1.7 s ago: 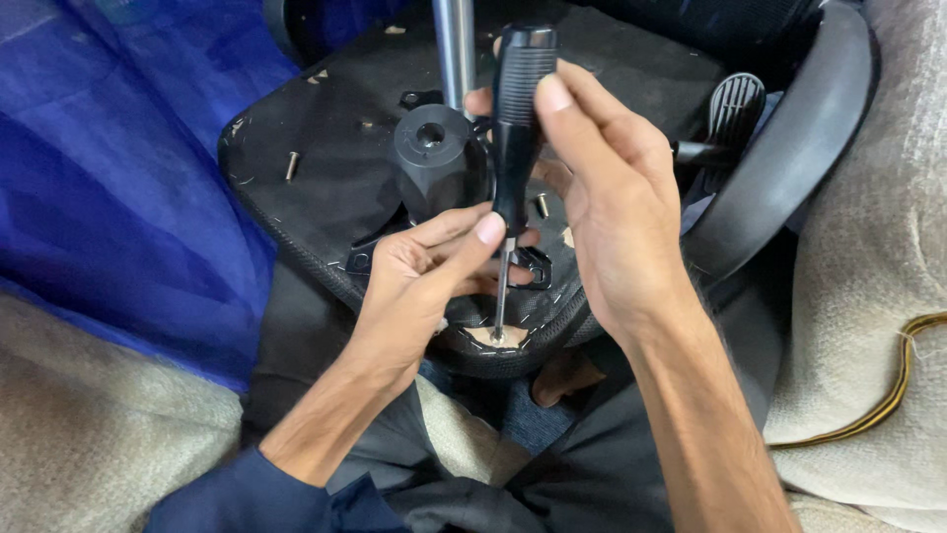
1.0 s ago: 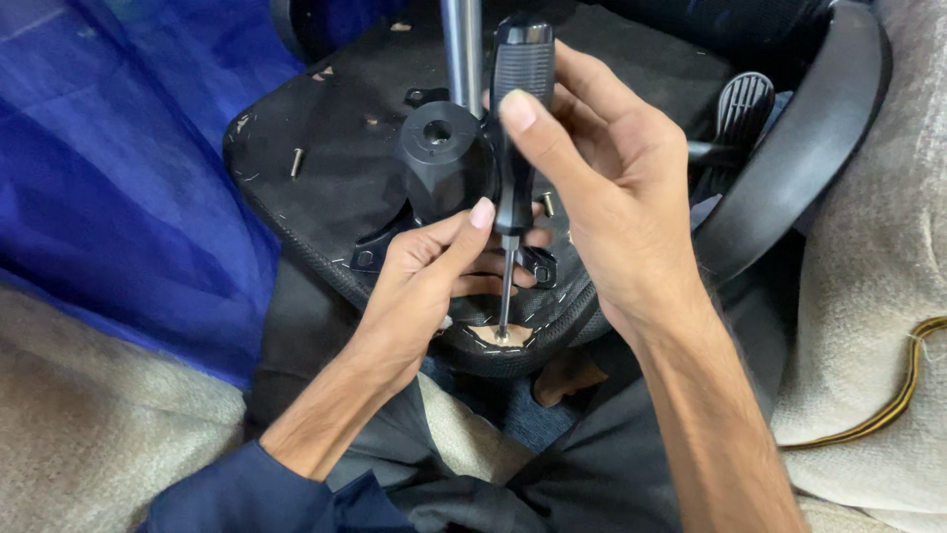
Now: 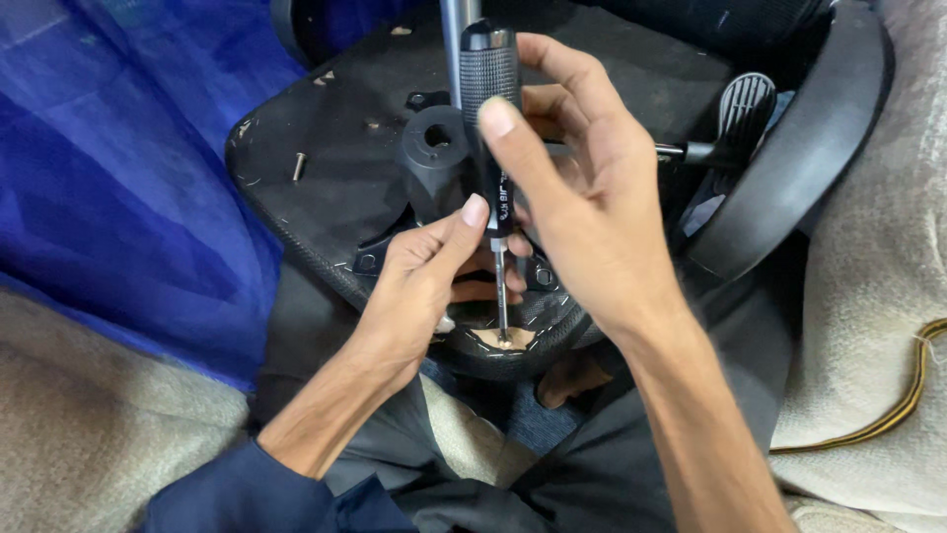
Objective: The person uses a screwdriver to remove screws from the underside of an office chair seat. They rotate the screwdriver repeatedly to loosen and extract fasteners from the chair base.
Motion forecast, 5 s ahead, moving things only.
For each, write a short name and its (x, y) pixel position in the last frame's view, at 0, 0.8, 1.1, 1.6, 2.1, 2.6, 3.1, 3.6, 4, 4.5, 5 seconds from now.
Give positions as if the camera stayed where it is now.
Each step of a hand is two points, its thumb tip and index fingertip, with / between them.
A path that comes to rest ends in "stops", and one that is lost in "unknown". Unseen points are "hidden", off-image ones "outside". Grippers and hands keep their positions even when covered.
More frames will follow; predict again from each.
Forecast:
black-handled screwdriver: (496, 172) (510, 169) (516, 158) (511, 176) (510, 160) (530, 171) (505, 169) (524, 166) stops
left hand: (471, 203)/(523, 235) (486, 200)/(516, 269) (496, 212)/(531, 232) (483, 194)/(532, 272) (499, 216)/(533, 236) (508, 242)/(534, 218) (479, 206)/(531, 211) (502, 221)/(516, 206) (507, 215)/(535, 206) (501, 216)/(548, 211) (538, 241)/(525, 216)
right hand: (487, 109)/(500, 37) (518, 123)/(494, 68) (469, 131)/(527, 64) (508, 126)/(506, 50) (482, 148)/(533, 82) (569, 112)/(533, 63) (542, 95)/(489, 99) (544, 90)/(510, 75) (570, 82)/(489, 84) (565, 60)/(509, 45) (532, 64)/(499, 37)

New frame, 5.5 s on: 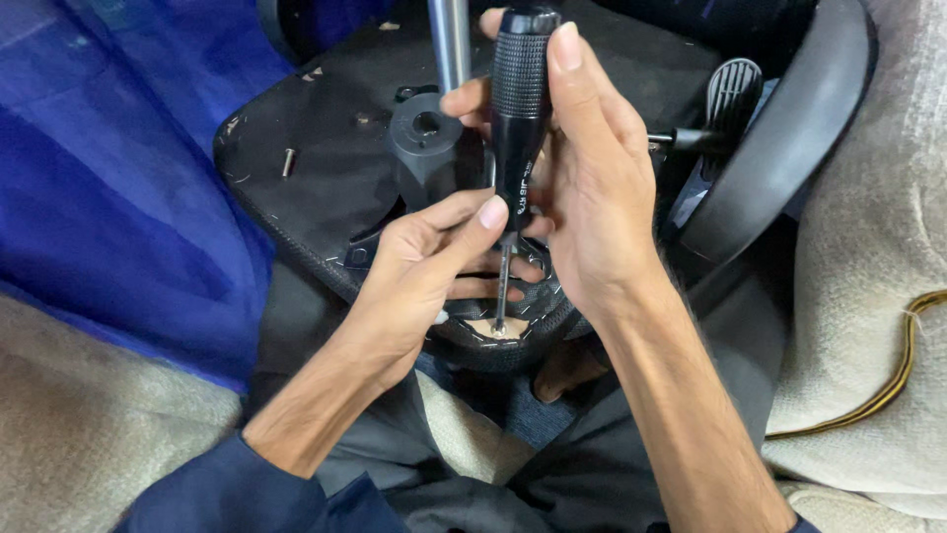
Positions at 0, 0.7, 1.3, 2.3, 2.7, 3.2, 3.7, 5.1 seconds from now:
left hand: (497, 205)/(531, 202) (493, 196)/(535, 208) (474, 190)/(525, 214) (491, 207)/(521, 213) (480, 202)/(512, 186) (514, 223)/(506, 191) (493, 200)/(524, 204) (480, 185)/(528, 222)
right hand: (576, 25)/(494, 30) (573, 29)/(494, 33) (544, 53)/(511, 22) (557, 42)/(472, 71) (552, 25)/(494, 30) (518, 26)/(500, 18) (564, 22)/(485, 20) (569, 69)/(493, 87)

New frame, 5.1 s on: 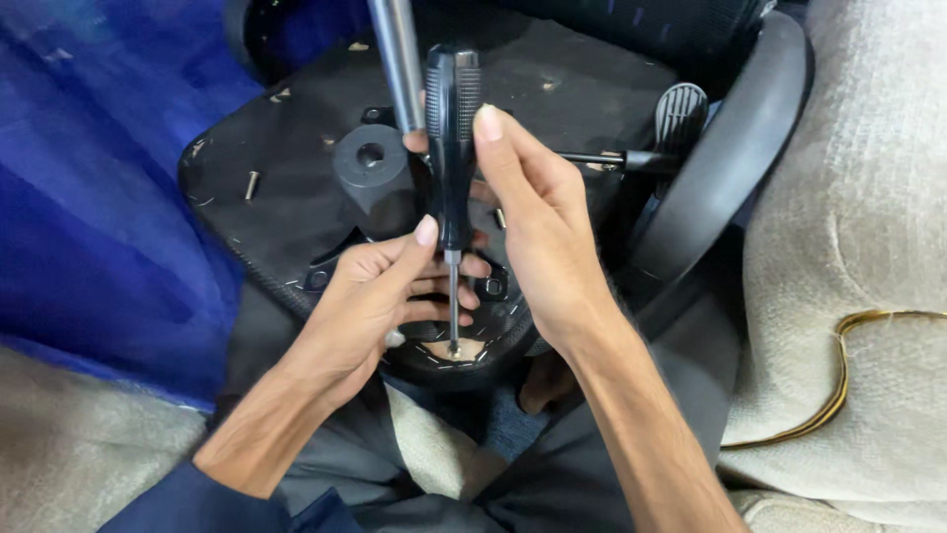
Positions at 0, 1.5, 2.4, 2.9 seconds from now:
left hand: (428, 220)/(481, 252) (435, 243)/(464, 231) (421, 234)/(462, 231) (407, 229)/(463, 222)
right hand: (495, 123)/(433, 134) (491, 130)/(428, 158) (458, 129)/(439, 102) (460, 126)/(446, 112)

